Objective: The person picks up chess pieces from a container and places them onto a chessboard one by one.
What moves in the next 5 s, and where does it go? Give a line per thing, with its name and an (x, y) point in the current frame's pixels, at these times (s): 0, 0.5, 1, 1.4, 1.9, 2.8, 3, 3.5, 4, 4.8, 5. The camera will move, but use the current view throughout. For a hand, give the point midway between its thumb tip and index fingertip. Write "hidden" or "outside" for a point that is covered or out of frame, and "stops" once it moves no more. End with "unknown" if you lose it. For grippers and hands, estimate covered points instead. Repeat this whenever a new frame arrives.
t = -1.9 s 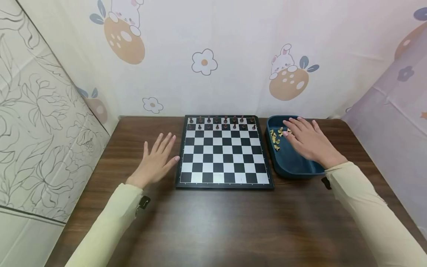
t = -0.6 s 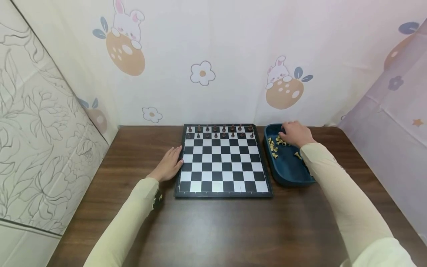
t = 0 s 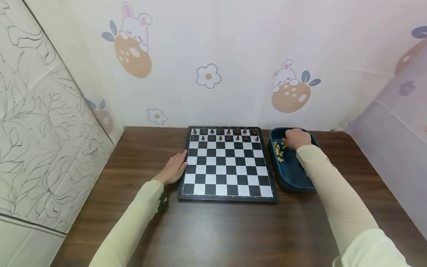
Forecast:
cream chess bishop: hidden hidden hidden hidden hidden (284, 151) (281, 153) (267, 163) (251, 177) (243, 187) (243, 188)
right hand: (294, 142) (294, 142) (297, 141) (298, 142) (299, 141) (294, 151) (291, 154) (275, 163) (259, 178) (251, 187) (250, 188)

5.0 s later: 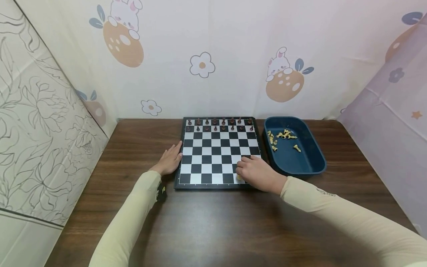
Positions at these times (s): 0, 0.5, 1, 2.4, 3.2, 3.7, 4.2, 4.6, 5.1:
cream chess pawn: hidden hidden hidden hidden hidden (276, 137) (265, 151) (260, 163) (259, 168)
right hand: (246, 177) (255, 166) (278, 143) (283, 141) (286, 140) (284, 139) (273, 151) (269, 164) (267, 171)

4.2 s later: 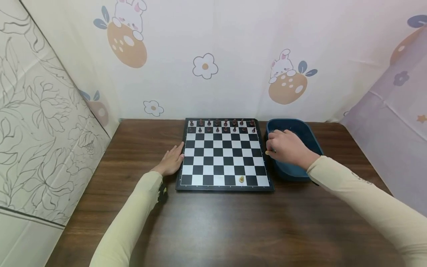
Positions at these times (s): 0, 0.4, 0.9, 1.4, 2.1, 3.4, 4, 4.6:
cream chess pawn: (268, 153) (262, 165) (261, 170) stops
right hand: (276, 154) (271, 167) (269, 173) (270, 172) (279, 154) (285, 147) stops

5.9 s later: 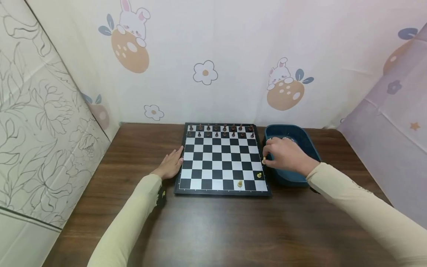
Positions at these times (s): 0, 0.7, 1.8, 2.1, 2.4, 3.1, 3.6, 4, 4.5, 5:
cream chess knight: (264, 161) (252, 180) (251, 184) stops
right hand: (272, 161) (257, 183) (263, 179) (271, 165) (280, 147) (287, 139) (285, 143) (285, 143) (284, 141) (286, 145)

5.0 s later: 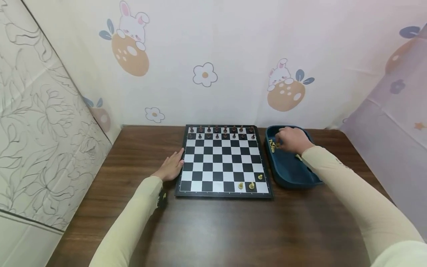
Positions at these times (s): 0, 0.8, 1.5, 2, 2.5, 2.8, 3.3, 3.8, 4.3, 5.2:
cream chess rook: (278, 145) (275, 161) (264, 183) (262, 186) stops
right hand: (286, 146) (285, 161) (271, 183) (269, 187) (270, 186) (275, 179) (292, 159) (304, 154) (309, 158) (308, 157)

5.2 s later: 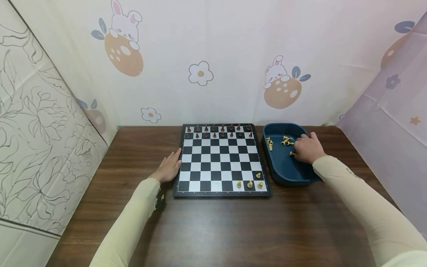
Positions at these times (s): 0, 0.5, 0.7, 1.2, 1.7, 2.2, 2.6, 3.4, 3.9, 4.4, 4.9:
cream chess bishop: (292, 154) (292, 153) (289, 153) (282, 152) (276, 150) (259, 156) (240, 164) (211, 180) (205, 184) stops
right hand: (306, 155) (300, 153) (298, 152) (291, 151) (286, 150) (267, 155) (248, 165) (218, 180) (211, 184) (210, 185) (220, 174)

